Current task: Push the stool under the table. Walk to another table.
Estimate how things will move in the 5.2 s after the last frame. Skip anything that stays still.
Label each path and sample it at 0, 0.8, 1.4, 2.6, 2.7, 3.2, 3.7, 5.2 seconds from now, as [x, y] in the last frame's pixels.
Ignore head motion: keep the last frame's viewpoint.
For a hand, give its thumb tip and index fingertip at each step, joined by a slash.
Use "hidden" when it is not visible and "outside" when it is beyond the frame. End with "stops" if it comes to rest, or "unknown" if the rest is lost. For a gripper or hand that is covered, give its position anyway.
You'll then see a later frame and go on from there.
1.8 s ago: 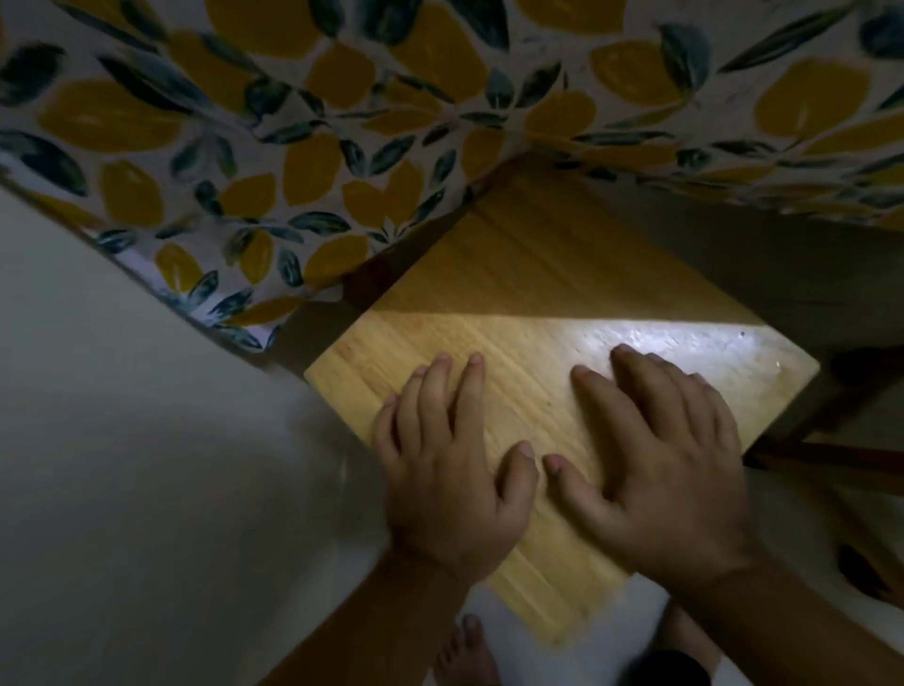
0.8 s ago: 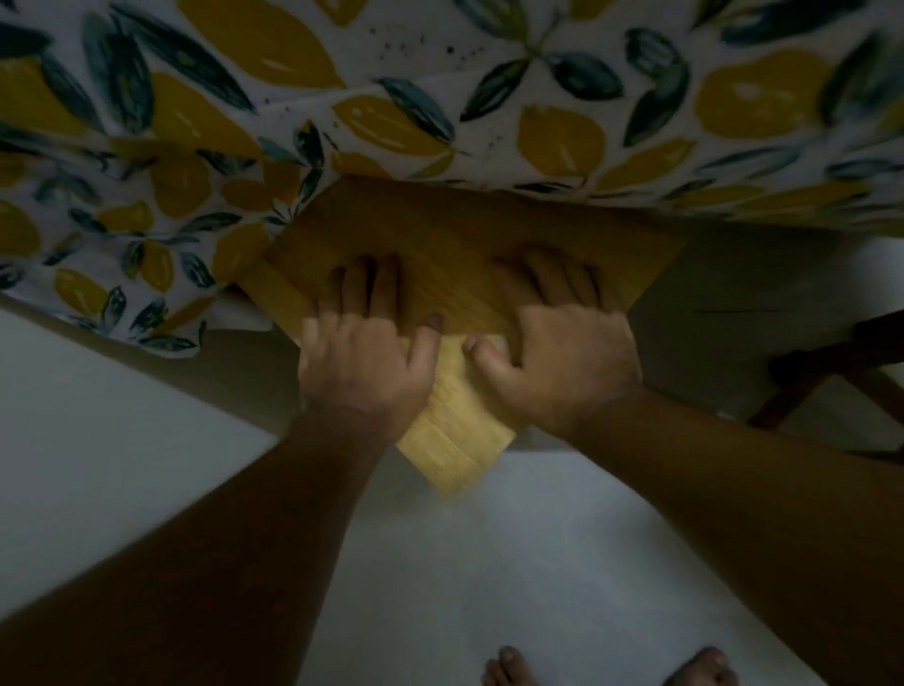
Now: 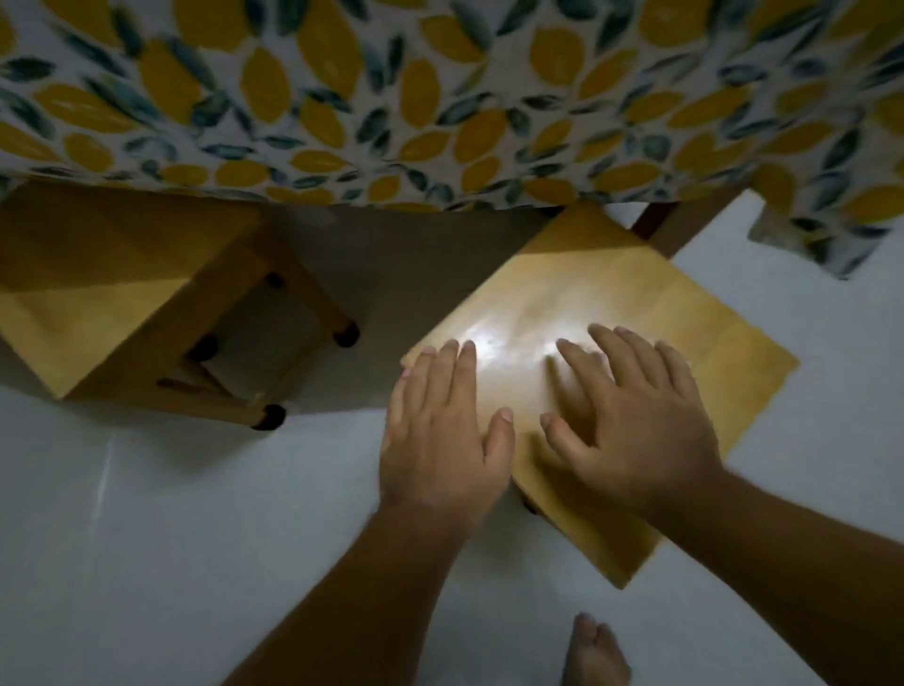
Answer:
square wooden stool: [600, 368] [518, 315] [496, 285] hidden hidden hidden hidden hidden
left hand: [506, 402]/[467, 332] [549, 273]/[512, 221] [548, 252]/[510, 207] unknown
right hand: [544, 414]/[566, 342] [575, 282]/[596, 232] [576, 262]/[595, 206] unknown

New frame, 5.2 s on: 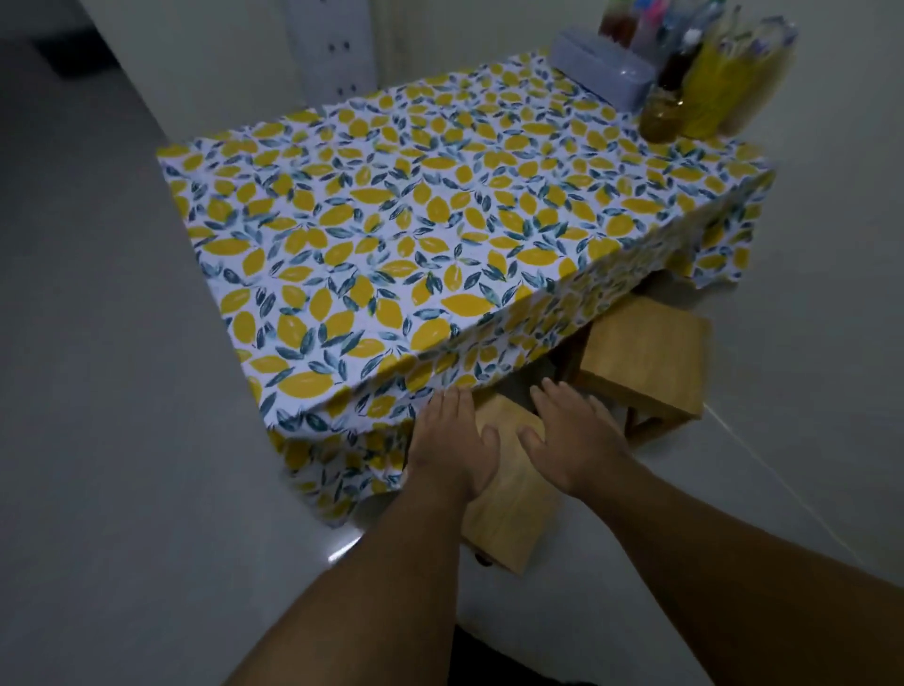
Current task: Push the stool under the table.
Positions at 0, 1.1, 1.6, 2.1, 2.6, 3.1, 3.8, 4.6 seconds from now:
square wooden stool: [516, 481] [492, 463] [467, 401] [465, 408] [445, 423] stops
square wooden stool: [647, 354] [647, 354] [647, 354] [647, 354] [647, 354] [652, 345] [637, 314] [645, 301]
left hand: [491, 419]/[461, 383] [503, 492]/[472, 468] [478, 410]/[449, 398] [479, 412]/[449, 400] [596, 387]/[563, 373] [679, 363]/[644, 353] [648, 325]/[617, 317] [633, 312]/[604, 299]
right hand: [520, 419]/[536, 378] [512, 488]/[510, 451] [483, 406]/[485, 378] [489, 407]/[489, 381] [607, 386]/[597, 357] [679, 360]/[664, 337] [644, 312]/[627, 292] [641, 304]/[639, 280]

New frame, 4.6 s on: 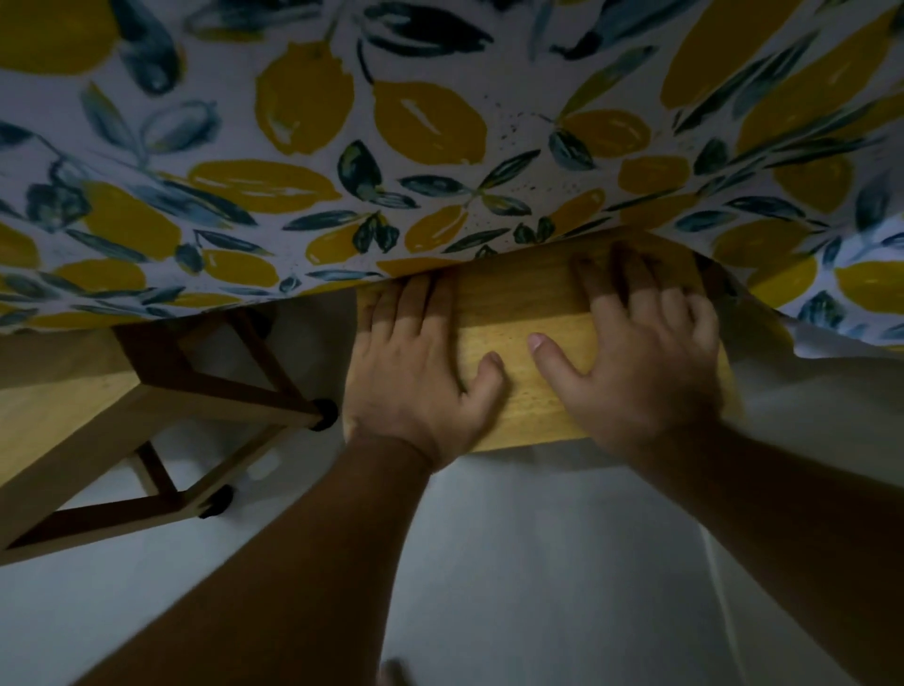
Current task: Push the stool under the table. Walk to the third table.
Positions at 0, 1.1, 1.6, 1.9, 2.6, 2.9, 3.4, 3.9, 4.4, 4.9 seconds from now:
square wooden stool: [64, 403] [12, 386] outside outside outside outside hidden hidden hidden hidden
square wooden stool: [537, 332] outside outside outside hidden hidden hidden hidden hidden hidden
left hand: [491, 351]/[440, 278] outside outside outside unknown
right hand: [542, 336]/[595, 259] outside/[14, 328] outside outside unknown

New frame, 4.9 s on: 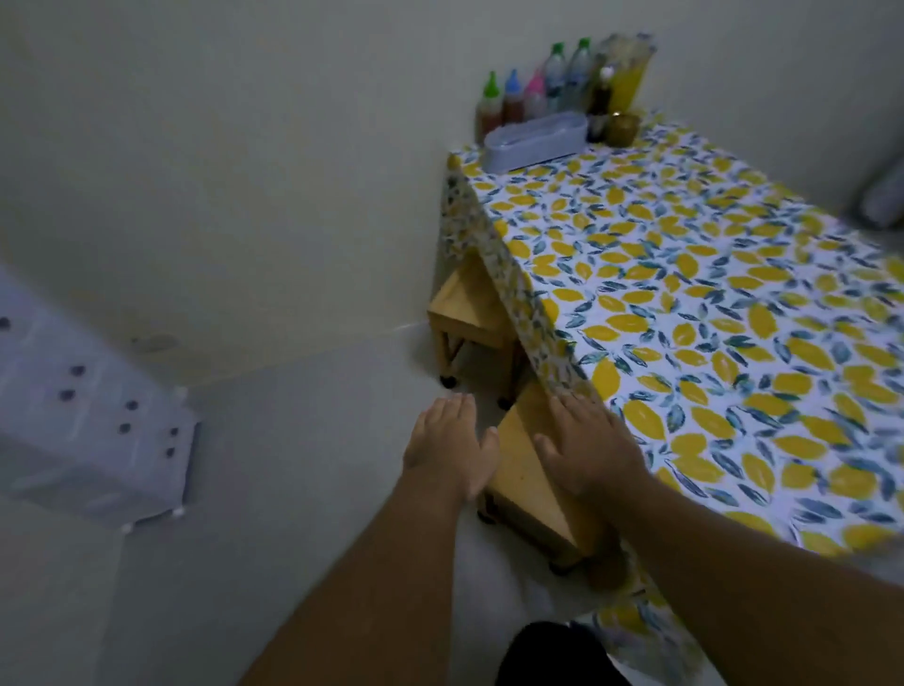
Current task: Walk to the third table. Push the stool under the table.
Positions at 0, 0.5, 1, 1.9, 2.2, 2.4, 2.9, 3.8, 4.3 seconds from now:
square wooden stool: [544, 470] [544, 470] [548, 467] [557, 498] [561, 500] [532, 433] stops
left hand: [493, 423]/[467, 390] [511, 415]/[511, 384] [540, 461]/[537, 432] [543, 466]/[562, 436] [533, 448]/[547, 423] [492, 391]/[504, 366] [467, 303]/[468, 285] [459, 286]/[472, 269] [456, 282]/[470, 268]
right hand: [538, 428]/[555, 389] [539, 441]/[570, 423] [546, 475]/[575, 463] [552, 484]/[591, 496] [530, 460]/[564, 470] [498, 406]/[529, 408] [476, 310]/[496, 306] [465, 293]/[487, 301] [460, 291]/[482, 298]

